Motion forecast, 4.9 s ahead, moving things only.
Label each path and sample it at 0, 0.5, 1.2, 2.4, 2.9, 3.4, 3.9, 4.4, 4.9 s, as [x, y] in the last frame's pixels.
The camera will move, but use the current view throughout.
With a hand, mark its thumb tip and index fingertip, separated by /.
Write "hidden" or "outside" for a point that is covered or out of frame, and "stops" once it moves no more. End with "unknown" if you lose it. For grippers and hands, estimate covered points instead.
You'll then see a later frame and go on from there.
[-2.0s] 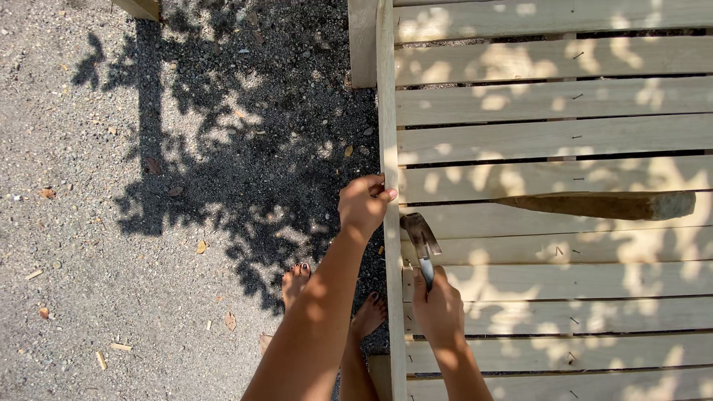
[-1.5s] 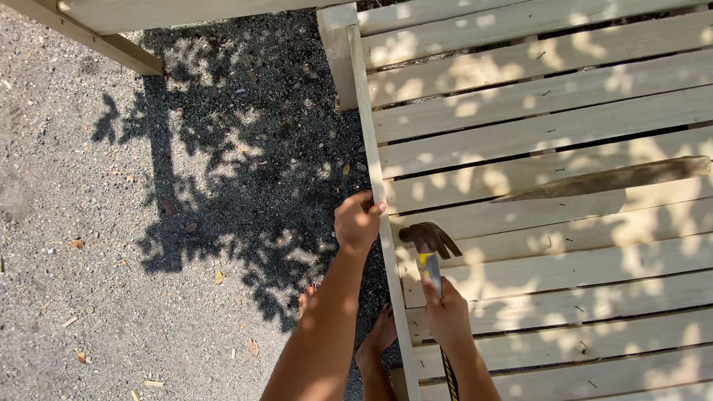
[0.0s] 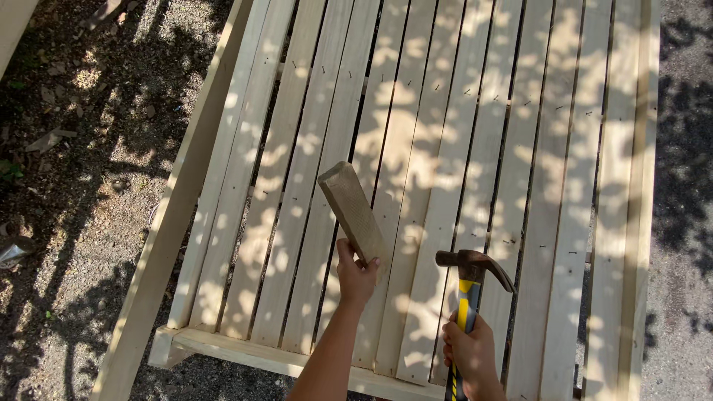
claw hammer with yellow and gray handle: [468, 301] [463, 293] [440, 296] [457, 315] outside outside outside outside [292, 385]
tapered wooden wedge: [353, 214] [377, 270] [377, 270] [356, 287] [341, 312] [349, 331] [345, 330] [356, 318] [350, 315]
left hand: [378, 255]/[356, 240] [391, 281]/[384, 280] [400, 296]/[375, 231] [351, 275]/[340, 261] [325, 311]/[329, 293] [333, 339]/[331, 313] [348, 327]/[354, 300] [369, 279]/[372, 296] [352, 282]/[369, 294]
right hand: [447, 326]/[449, 322] [448, 310]/[450, 324] [442, 317]/[452, 318] [429, 328]/[434, 344] outside outside outside outside [272, 399]/outside

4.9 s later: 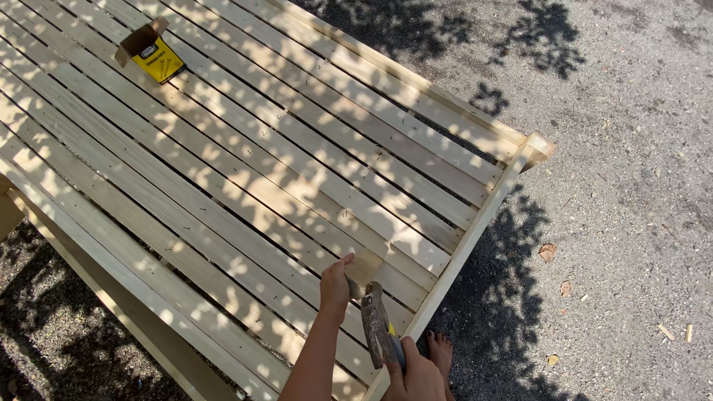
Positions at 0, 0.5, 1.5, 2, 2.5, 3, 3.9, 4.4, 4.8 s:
claw hammer with yellow and gray handle: [390, 338] [415, 326] [416, 306] [408, 294] [403, 300] [429, 275] [428, 242] [409, 231] [404, 232]
tapered wooden wedge: [361, 273] [349, 304] [346, 306] [351, 306] [357, 275] [367, 267] [364, 238] [366, 228] [363, 231]
left hand: [339, 261]/[355, 255] [337, 320]/[338, 314] [324, 318]/[320, 320] [331, 320]/[324, 322] [342, 274]/[338, 276] [354, 270]/[354, 267] [349, 216]/[361, 219] [351, 215]/[360, 207] [353, 211]/[361, 205]
right hand: [391, 355]/[400, 348] [401, 327]/[404, 342] [407, 307]/[402, 320] [405, 297]/[403, 313] [390, 301]/[392, 311] [411, 283]/[416, 291] [433, 256]/[428, 270] [420, 246]/[420, 264] [411, 243]/[416, 261]

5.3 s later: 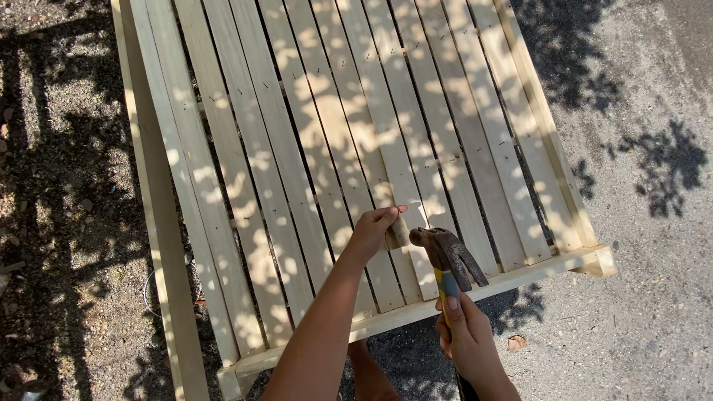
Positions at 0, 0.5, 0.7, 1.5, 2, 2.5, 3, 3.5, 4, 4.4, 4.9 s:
claw hammer with yellow and gray handle: [448, 284] [452, 289] [442, 280] [487, 223] [457, 237] [443, 237] [455, 227] [440, 238] [470, 228] [478, 228] [434, 251]
tapered wooden wedge: [398, 228] [397, 229] [402, 220] [384, 220] [382, 220] [379, 221] [378, 215] [380, 216] [383, 215] [389, 199] [367, 209]
left hand: [401, 203]/[412, 203] [401, 201]/[408, 199] [400, 201]/[401, 209] [379, 194]/[383, 213] [373, 193]/[372, 196] [371, 198]/[368, 192] [373, 195]/[372, 190] [375, 191]/[375, 186] [379, 196]/[372, 192] [393, 199]/[397, 183] [376, 206]/[361, 188]
right hand: [451, 299]/[438, 313] [452, 300]/[437, 314] [445, 298]/[433, 313] [481, 261]/[479, 247] [453, 262]/[454, 259] [438, 263]/[439, 258] [460, 239]/[462, 255] [446, 250]/[443, 260] [464, 247]/[471, 254] [475, 252]/[480, 255] [444, 259]/[448, 256]

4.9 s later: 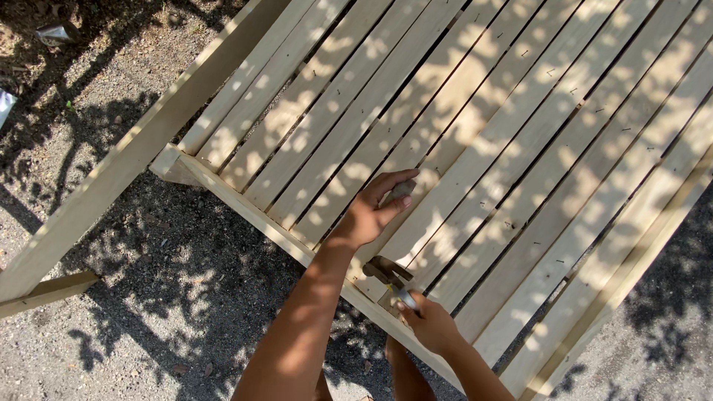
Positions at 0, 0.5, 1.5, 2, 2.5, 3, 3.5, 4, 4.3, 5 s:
claw hammer with yellow and gray handle: [401, 292] [390, 294] [404, 286] [410, 290] [403, 280] [402, 275] [392, 266] [404, 268] [405, 258] [395, 261]
tapered wooden wedge: [398, 194] [393, 183] [399, 202] [406, 201] [381, 200] stops
left hand: [407, 202]/[414, 175] [411, 190]/[417, 164] [414, 222]/[412, 181] [429, 223]/[412, 187] [329, 267]/[315, 256] [333, 259]/[320, 248] [334, 253]/[323, 245] [329, 256]/[324, 241] [375, 274]/[366, 259] [382, 285]/[360, 262]
right hand: [400, 307]/[406, 309] [395, 304]/[397, 289] [399, 294]/[414, 300] [405, 298]/[415, 298] [399, 291]/[406, 287] [397, 284]/[413, 294] [390, 279]/[398, 278] [396, 279]/[403, 280] [400, 269]/[414, 273] [393, 272]/[401, 268]

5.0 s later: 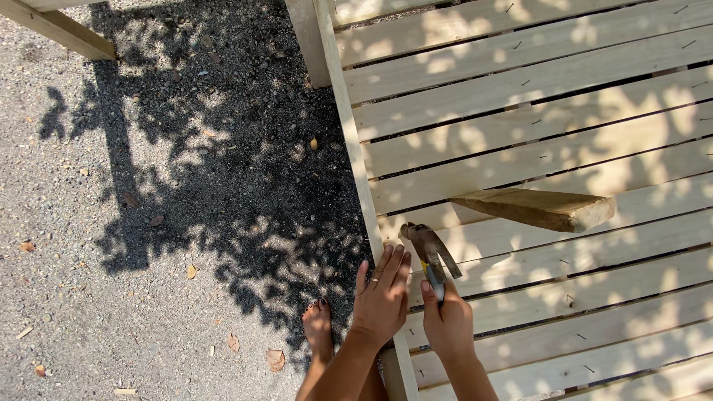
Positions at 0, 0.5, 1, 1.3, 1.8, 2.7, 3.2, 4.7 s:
claw hammer with yellow and gray handle: [432, 273] [426, 273] [436, 271] [437, 251] [426, 264] stops
left hand: [400, 285]/[398, 248] [364, 239]/[366, 231] [349, 231]/[357, 224] [350, 227]/[357, 222] [387, 226]/[360, 214] [375, 227]/[376, 226] [378, 230]/[371, 231] [382, 263]/[381, 244]
right hand: [425, 282]/[430, 283] [415, 285]/[423, 284] [420, 282]/[422, 280] [428, 259]/[430, 277] [418, 272]/[423, 286] [416, 268]/[418, 287] [416, 269]/[416, 287] [415, 271]/[422, 284]

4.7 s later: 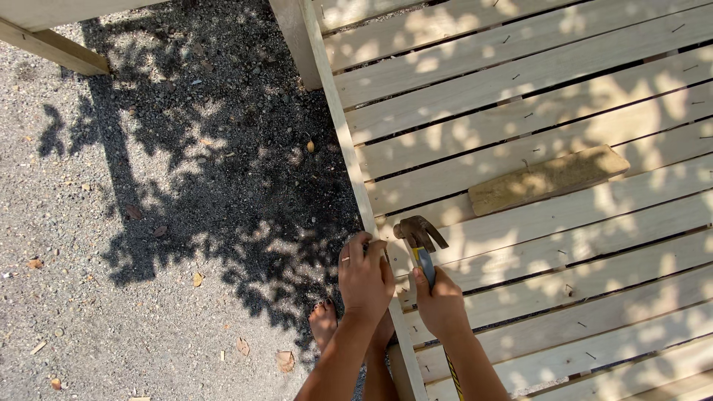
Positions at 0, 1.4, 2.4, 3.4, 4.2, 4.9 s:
claw hammer with yellow and gray handle: [423, 260] [418, 255] [419, 254] [492, 303] [508, 317] [471, 333]
tapered wooden wedge: [547, 179] [547, 179] [547, 179] [547, 179] [525, 193] [496, 193]
left hand: [382, 262]/[381, 243] [397, 273]/[367, 237] [387, 266]/[369, 239] [440, 241]/[453, 222] [496, 207]/[491, 181] [461, 220]/[479, 187]
right hand: [415, 268]/[424, 280] [411, 262]/[424, 271] [409, 261]/[417, 282] [471, 300]/[465, 312] [485, 308]/[478, 319] [454, 317]/[443, 325]

